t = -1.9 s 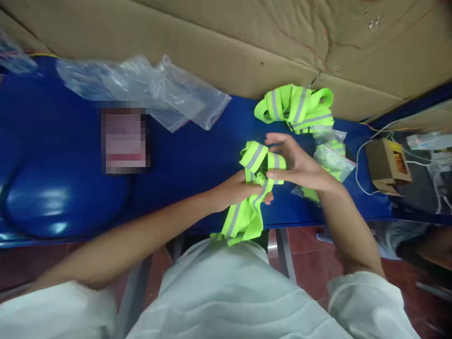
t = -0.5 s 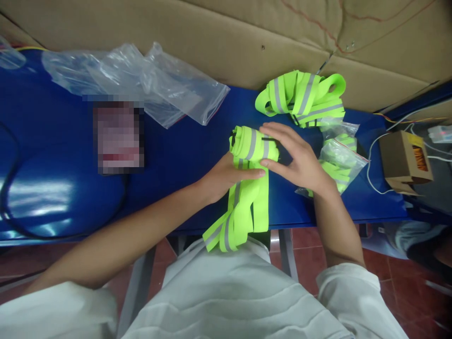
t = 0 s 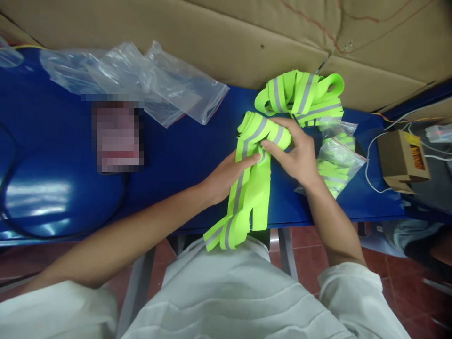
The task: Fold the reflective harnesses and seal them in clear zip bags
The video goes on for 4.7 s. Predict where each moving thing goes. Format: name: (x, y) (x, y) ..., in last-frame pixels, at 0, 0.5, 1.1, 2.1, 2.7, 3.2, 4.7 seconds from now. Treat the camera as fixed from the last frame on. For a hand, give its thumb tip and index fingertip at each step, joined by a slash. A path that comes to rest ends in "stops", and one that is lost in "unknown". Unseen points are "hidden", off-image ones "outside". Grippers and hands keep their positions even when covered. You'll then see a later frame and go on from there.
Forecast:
neon yellow reflective harness: (254, 168) (277, 143) (267, 160) (275, 164) (258, 176) (229, 173) (235, 186)
left hand: (266, 154)/(263, 152) (269, 169)/(251, 150) (267, 180)/(255, 190) (268, 180)/(232, 130) (283, 180)/(280, 175) (248, 141)/(252, 150) (255, 159)/(263, 164)
right hand: (263, 143)/(268, 119) (294, 129)/(305, 98) (274, 136)/(280, 106) (293, 133)/(290, 113) (274, 150)/(261, 140) (262, 161)/(242, 131) (264, 177)/(239, 162)

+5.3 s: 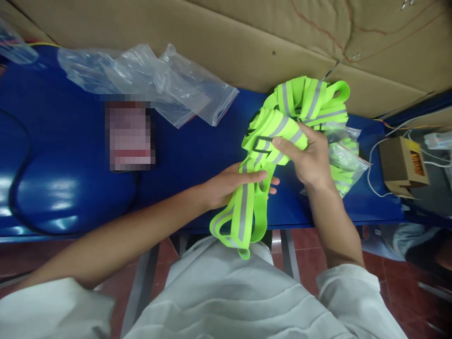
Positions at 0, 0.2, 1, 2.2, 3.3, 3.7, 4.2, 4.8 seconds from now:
neon yellow reflective harness: (260, 165) (253, 168) (246, 179) (250, 165) (263, 151) (239, 151) (249, 149) (285, 131)
right hand: (271, 142)/(270, 132) (264, 151)/(264, 133) (259, 175)/(245, 158) (263, 171)/(251, 149) (263, 163)/(261, 137) (246, 173)/(235, 143) (256, 160)/(257, 126) (292, 128)/(289, 121)

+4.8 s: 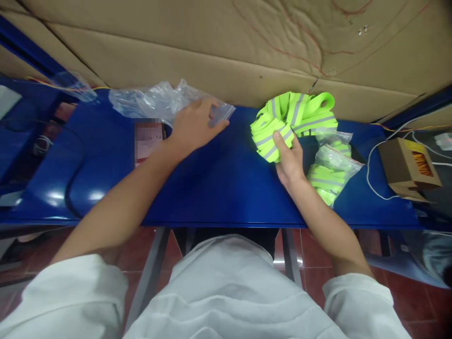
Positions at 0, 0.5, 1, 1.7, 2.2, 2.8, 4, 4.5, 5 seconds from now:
neon yellow reflective harness: (271, 137) (258, 145) (256, 152) (256, 154) (249, 162) (243, 160) (239, 156) (239, 161) (241, 162)
clear zip bag: (208, 105) (222, 132) (217, 134) (212, 144) (208, 151) (206, 153) (214, 153) (216, 154) (218, 155)
left hand: (227, 126)/(221, 111) (242, 149)/(234, 151) (241, 172)/(242, 161) (241, 173)/(251, 135) (244, 182)/(246, 142) (247, 183)/(245, 140) (242, 169)/(246, 133) (247, 174)/(252, 140) (244, 173)/(256, 139)
right hand: (274, 133)/(276, 129) (257, 142)/(266, 134) (253, 150)/(260, 139) (253, 147)/(257, 144) (251, 149)/(254, 153) (246, 164)/(248, 143) (246, 164)/(246, 151) (236, 166)/(242, 155) (240, 163)/(250, 158)

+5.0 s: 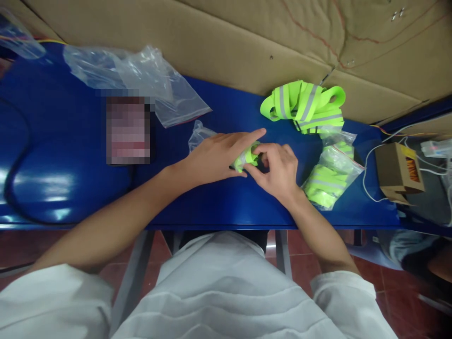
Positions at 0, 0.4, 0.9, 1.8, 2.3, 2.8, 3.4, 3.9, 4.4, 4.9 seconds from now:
neon yellow reflective harness: (243, 158) (248, 156) (239, 149) (220, 150) (239, 202) (248, 203) (243, 191) (242, 180) (242, 180) (245, 183)
clear zip bag: (220, 151) (221, 150) (220, 148) (216, 149) (239, 196) (248, 196) (244, 185) (243, 175) (243, 174) (245, 177)
left hand: (245, 170)/(263, 134) (252, 165)/(262, 133) (242, 158)/(255, 125) (243, 163)/(254, 138) (248, 161)/(244, 123) (236, 167)/(233, 166) (234, 153)/(226, 136) (239, 146)/(239, 149) (235, 143)/(239, 147) (240, 147)/(243, 152)
right hand: (243, 161)/(254, 155) (243, 158)/(258, 152) (241, 164)/(246, 164) (244, 169)/(236, 154) (251, 169)/(249, 163) (260, 165)/(262, 168) (268, 169)/(271, 174) (272, 152)/(271, 157) (272, 152)/(275, 157) (268, 152)/(271, 159)

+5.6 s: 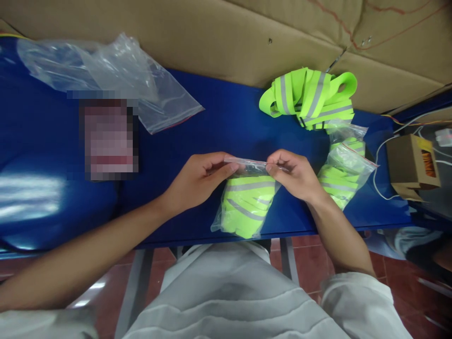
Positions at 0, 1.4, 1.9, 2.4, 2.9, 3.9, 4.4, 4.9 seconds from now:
neon yellow reflective harness: (246, 205) (247, 213) (245, 216) (238, 197) (245, 187) (242, 158) (233, 149) (186, 92)
clear zip bag: (246, 198) (246, 206) (244, 208) (238, 191) (246, 178) (243, 146) (233, 145) (187, 86)
bagged neon yellow harness: (343, 176) (343, 176) (343, 176) (343, 176) (343, 176) (343, 176) (293, 192) (241, 149)
clear zip bag: (160, 90) (160, 90) (160, 90) (160, 90) (160, 90) (160, 90) (160, 90) (156, 80)
left hand: (244, 165)/(244, 168) (245, 172)/(246, 178) (246, 173)/(244, 178) (234, 155)/(235, 157) (228, 142)/(233, 135) (241, 170)/(223, 135) (227, 156)/(222, 131) (167, 109)/(166, 102)
right hand: (263, 167)/(268, 171) (252, 175)/(253, 174) (249, 175)/(249, 175) (259, 161)/(257, 165) (275, 149)/(270, 155) (276, 180)/(275, 150) (270, 211)/(311, 184) (223, 173)/(224, 143)

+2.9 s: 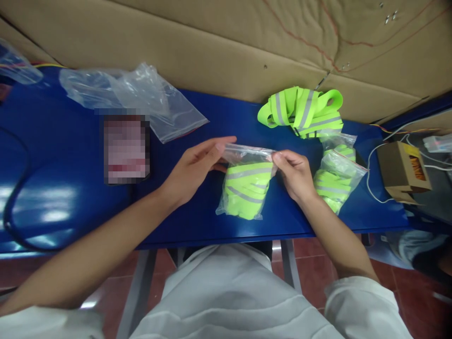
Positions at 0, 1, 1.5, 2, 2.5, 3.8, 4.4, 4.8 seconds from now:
neon yellow reflective harness: (246, 189) (243, 163) (235, 155) (196, 106) stops
clear zip bag: (246, 182) (244, 153) (235, 152) (197, 102) stops
bagged neon yellow harness: (336, 182) (336, 182) (290, 194) (242, 156) (239, 144) (236, 120) stops
clear zip bag: (171, 108) (171, 108) (171, 108) (170, 98) (206, 72) (218, 159) (219, 157) (221, 155)
neon yellow reflective harness: (302, 110) (302, 110) (302, 110) (302, 110) (302, 110) (302, 110) (297, 120) (294, 126)
left hand: (231, 149)/(235, 143) (242, 173)/(226, 143) (230, 161)/(226, 140) (177, 122)/(176, 116) (205, 135)/(207, 130) (227, 173)/(250, 162) (238, 181)/(244, 171) (230, 161)/(235, 152)
right hand: (272, 155)/(268, 161) (274, 182)/(272, 156) (270, 213)/(307, 186) (226, 177)/(227, 151) (231, 148)/(237, 119) (291, 138)/(309, 118) (286, 145)/(286, 145) (299, 146)/(291, 145)

